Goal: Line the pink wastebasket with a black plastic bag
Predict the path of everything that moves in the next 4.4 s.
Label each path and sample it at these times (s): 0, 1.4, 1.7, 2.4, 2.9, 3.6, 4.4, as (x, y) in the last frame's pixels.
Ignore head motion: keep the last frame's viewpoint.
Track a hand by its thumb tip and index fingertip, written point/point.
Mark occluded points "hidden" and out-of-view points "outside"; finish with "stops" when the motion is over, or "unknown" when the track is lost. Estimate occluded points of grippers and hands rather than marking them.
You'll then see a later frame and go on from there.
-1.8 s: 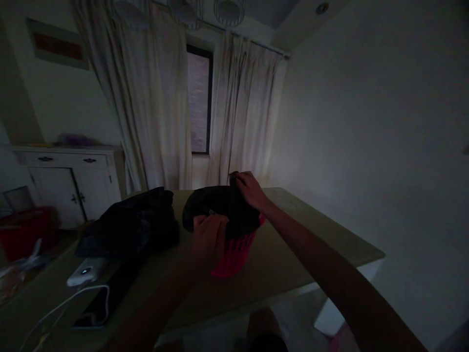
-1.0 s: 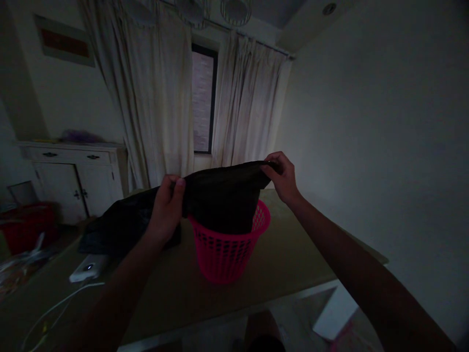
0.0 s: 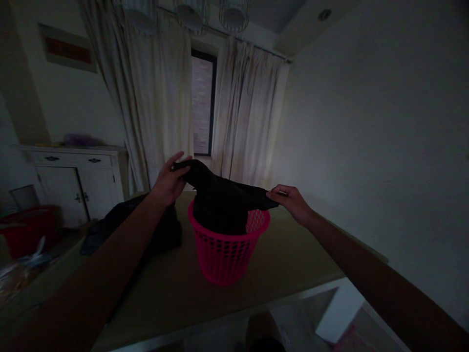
black plastic bag: (222, 200) (218, 205) (235, 204) (229, 212) (228, 208) (221, 209) (222, 210)
left hand: (190, 168)/(184, 153) (211, 157)/(210, 170) unknown
right hand: (266, 193)/(272, 198) (243, 206)/(248, 205) (269, 176)/(264, 160) (221, 212)/(224, 211) (226, 185)/(225, 196) (219, 208)/(216, 199) (226, 204)/(222, 198)

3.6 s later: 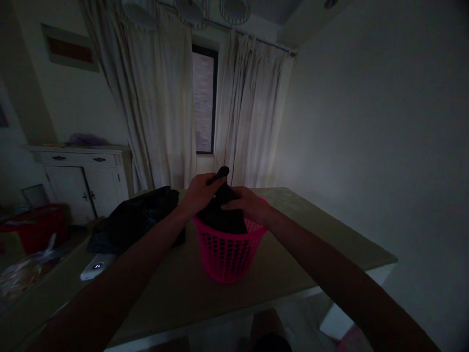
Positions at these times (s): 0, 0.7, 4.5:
black plastic bag: (224, 207) (226, 209) (290, 233)
black plastic bag: (136, 220) (136, 220) (217, 187)
left hand: (225, 177)/(223, 186) (225, 180)/(225, 180) (168, 143)/(191, 166)
right hand: (221, 206)/(218, 198) (228, 202)/(224, 196) (237, 219)/(233, 209)

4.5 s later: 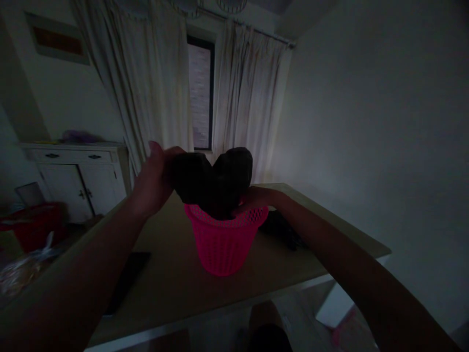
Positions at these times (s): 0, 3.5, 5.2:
black plastic bag: (215, 183) (221, 207) (224, 217)
left hand: (160, 137)/(186, 161) (185, 197)/(185, 191) unknown
right hand: (235, 214)/(231, 205) (245, 223)/(238, 217) (217, 229)/(211, 226)

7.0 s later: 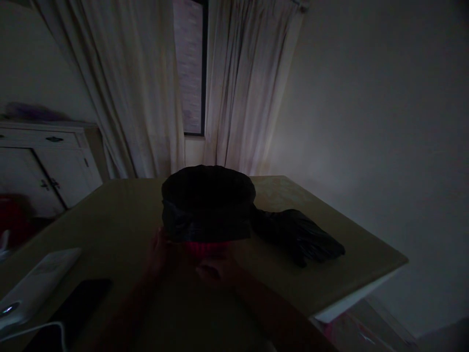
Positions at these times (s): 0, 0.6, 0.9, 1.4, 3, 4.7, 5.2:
pink plastic wastebasket: (209, 247) (213, 243) (201, 242) (205, 222) (201, 245) (199, 254) (199, 257)
black plastic bag: (209, 203) (216, 203) (205, 201) (204, 189) (197, 204) (197, 208) (197, 210)
left hand: (168, 226)/(176, 228) (170, 226)/(180, 229) (160, 224)/(173, 218) (142, 228)/(154, 233) unknown
right hand: (196, 273)/(202, 275) (244, 219)/(239, 214) (230, 227)/(233, 210) (237, 225)/(235, 214) (226, 234)/(227, 218) (227, 230)/(225, 219) (225, 231)/(222, 222)

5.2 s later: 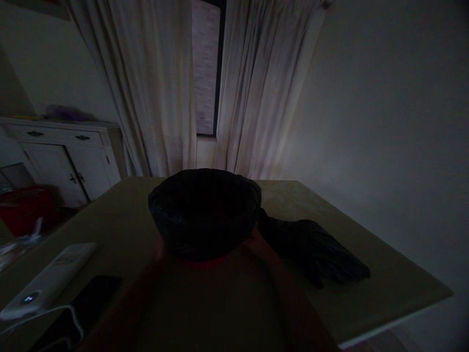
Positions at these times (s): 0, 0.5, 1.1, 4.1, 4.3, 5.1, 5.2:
pink plastic wastebasket: (206, 262) (205, 257) (229, 294) stops
black plastic bag: (315, 250) (315, 250) (315, 250) (345, 125) (310, 91) (236, 212) (234, 212)
black plastic bag: (206, 213) (205, 209) (194, 221) hidden outside stops
right hand: (234, 237)/(231, 227) (242, 225)/(238, 219) (263, 214)/(257, 198) (389, 105)/(398, 86) (355, 62)/(368, 37) (235, 230)/(239, 201) (245, 225)/(250, 217)

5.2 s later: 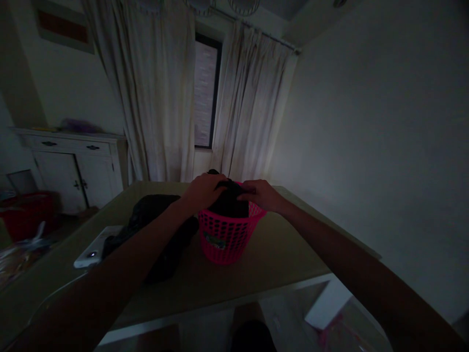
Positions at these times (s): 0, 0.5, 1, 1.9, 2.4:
black plastic bag: (229, 199) (229, 202) (231, 194) (237, 187) (237, 218)
left hand: (225, 187)/(228, 185) (231, 188)/(226, 186) (225, 174)/(224, 170) (194, 170)/(188, 152) (233, 216)/(245, 207)
right hand: (236, 199)/(239, 196) (244, 194)/(244, 197) (247, 188)/(248, 193) (270, 188)/(270, 180) (250, 248)/(255, 250)

